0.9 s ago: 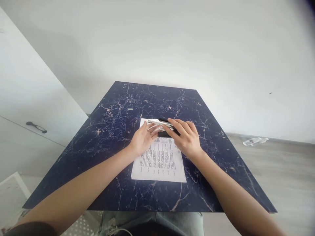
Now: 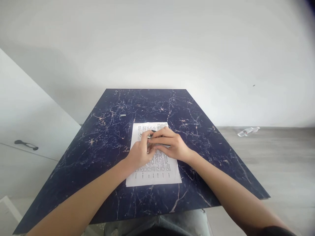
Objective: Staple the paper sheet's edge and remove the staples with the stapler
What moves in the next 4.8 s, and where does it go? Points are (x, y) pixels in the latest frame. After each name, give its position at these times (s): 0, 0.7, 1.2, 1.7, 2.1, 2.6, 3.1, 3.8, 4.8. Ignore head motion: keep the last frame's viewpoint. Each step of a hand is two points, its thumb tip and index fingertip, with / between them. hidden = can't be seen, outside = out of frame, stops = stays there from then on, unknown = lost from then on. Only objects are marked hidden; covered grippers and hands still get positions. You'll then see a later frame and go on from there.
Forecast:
small strip of staples: (123, 115) (123, 115) (124, 117) (126, 119) (127, 121) (145, 134) (146, 135) hidden hidden
small strip of staples: hidden (174, 117) (178, 118) (183, 119) (185, 120) stops
left hand: (154, 147)/(154, 135) (142, 131)/(141, 125) (124, 124)/(124, 116) (122, 123)/(124, 119) (128, 122)/(130, 122) (147, 136)/(148, 134) (148, 139)/(149, 137) (146, 132)/(147, 130) (148, 137)/(150, 136)
right hand: (155, 145)/(149, 143) (179, 120)/(176, 122) (187, 120)/(184, 121) (176, 124)/(173, 126) (171, 126)/(169, 129) (170, 128)/(167, 131) stops

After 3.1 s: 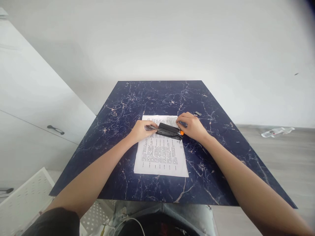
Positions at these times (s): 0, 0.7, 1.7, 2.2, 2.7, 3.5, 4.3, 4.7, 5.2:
left hand: (156, 130)/(158, 129) (154, 123)/(156, 122) (156, 129)/(158, 128) (156, 129)/(158, 127) (156, 129)/(158, 128) (149, 131)/(158, 125) (155, 130)/(158, 127) (152, 126)/(154, 125) (144, 121)/(146, 118)
right hand: (179, 122)/(176, 125) (179, 122)/(176, 125) (179, 123)/(176, 125) (180, 123)/(176, 125) (180, 123)/(176, 125) (176, 136)/(169, 122) (171, 138)/(165, 121) (167, 136)/(163, 126) (166, 136)/(161, 125)

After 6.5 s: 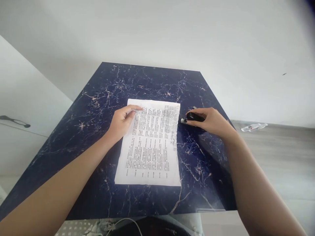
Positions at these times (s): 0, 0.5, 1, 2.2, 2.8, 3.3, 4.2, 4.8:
black stapler with orange button: (194, 119) (186, 127) (185, 128) (179, 127) (174, 128) (181, 126) (186, 122) (179, 123)
printed paper sheets: (150, 141) (154, 116) (154, 118) (148, 122) (148, 124) (151, 121) (157, 122) (157, 134)
left hand: (134, 112)/(141, 110) (133, 111)/(139, 108) (135, 113)/(141, 110) (138, 115)/(145, 112) (139, 117)/(147, 113) (139, 117)/(145, 113) (136, 114)/(142, 112) (134, 118)/(137, 112)
right hand: (187, 121)/(186, 116) (182, 115)/(182, 123) (176, 122)/(180, 127) (175, 115)/(182, 126) (172, 115)/(173, 125) (179, 111)/(180, 123) (189, 107)/(194, 119) (185, 111)/(187, 122)

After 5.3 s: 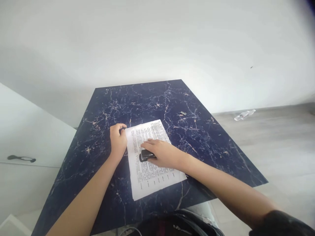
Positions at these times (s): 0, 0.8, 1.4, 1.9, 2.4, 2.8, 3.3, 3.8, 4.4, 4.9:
black stapler with orange button: (149, 155) (196, 149) (196, 149) (196, 149) (196, 149) (152, 139) (152, 139) (151, 138) (150, 129) (155, 130)
printed paper sheets: (154, 159) (196, 154) (142, 161) (108, 167) (148, 150) (150, 152) (150, 152) (147, 153) stops
small strip of staples: (183, 113) (182, 113) (145, 116) (114, 119) stops
left hand: (122, 131)/(127, 128) (125, 130)/(128, 129) (70, 130)/(62, 132) (76, 133)/(69, 133) (117, 131)/(115, 126) (125, 126)/(132, 126) (126, 126)/(131, 127) (125, 126)/(129, 127) (138, 127)/(140, 125) (136, 129)/(140, 127)
right hand: (146, 162)/(143, 151) (183, 127)/(179, 116) (129, 137)/(129, 121) (111, 145)/(105, 138) (145, 132)/(138, 126) (162, 121)/(156, 124) (160, 124)/(156, 128) (153, 142)/(151, 138) (158, 134)/(147, 133) (157, 134)/(156, 127)

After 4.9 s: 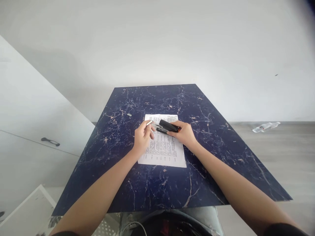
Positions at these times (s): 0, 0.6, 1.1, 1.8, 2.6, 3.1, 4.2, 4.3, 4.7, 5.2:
black stapler with orange button: (168, 127) (168, 128) (168, 128) (168, 128) (167, 131) (165, 131) (161, 136) (161, 136) (162, 135) (164, 135)
small strip of staples: (149, 123) (163, 136) (165, 136) (189, 116) stops
small strip of staples: (129, 114) (129, 114) (129, 114) (137, 120) (147, 128) (148, 130) hidden hidden hidden hidden
left hand: (151, 124)/(154, 123) (164, 139)/(163, 140) (165, 140)/(166, 141) (131, 118)/(134, 118) (148, 127)/(147, 126) (149, 128)/(150, 127) (153, 136)/(154, 138) (153, 136)/(154, 138) (153, 136)/(154, 137) (147, 135)/(150, 131)
right hand: (168, 132)/(168, 126) (166, 137)/(163, 134) (171, 138)/(168, 136) (195, 114)/(195, 113) (170, 137)/(167, 133) (168, 138)/(169, 136) (165, 143)/(168, 139) stops

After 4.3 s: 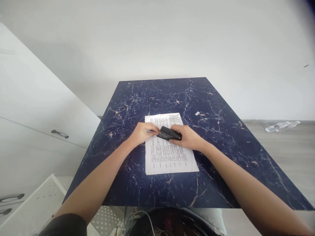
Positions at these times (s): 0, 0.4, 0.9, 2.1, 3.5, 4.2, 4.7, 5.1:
black stapler with orange button: (169, 134) (170, 134) (172, 134) (195, 118) (183, 123) (178, 124) stops
printed paper sheets: (168, 145) (168, 145) (168, 145) (170, 141) (159, 127) (161, 126) stops
left hand: (159, 133)/(160, 135) (159, 132)/(160, 134) (152, 131)/(155, 127) (150, 125)/(148, 126) (145, 117)/(148, 116) (147, 117)/(150, 116) (149, 117)/(151, 118) (149, 118)/(151, 118)
right hand: (171, 141)/(175, 137) (172, 141)/(174, 137) (172, 140)/(174, 137) (199, 122)/(197, 119) (191, 131)/(187, 129) (184, 119)/(191, 129) stops

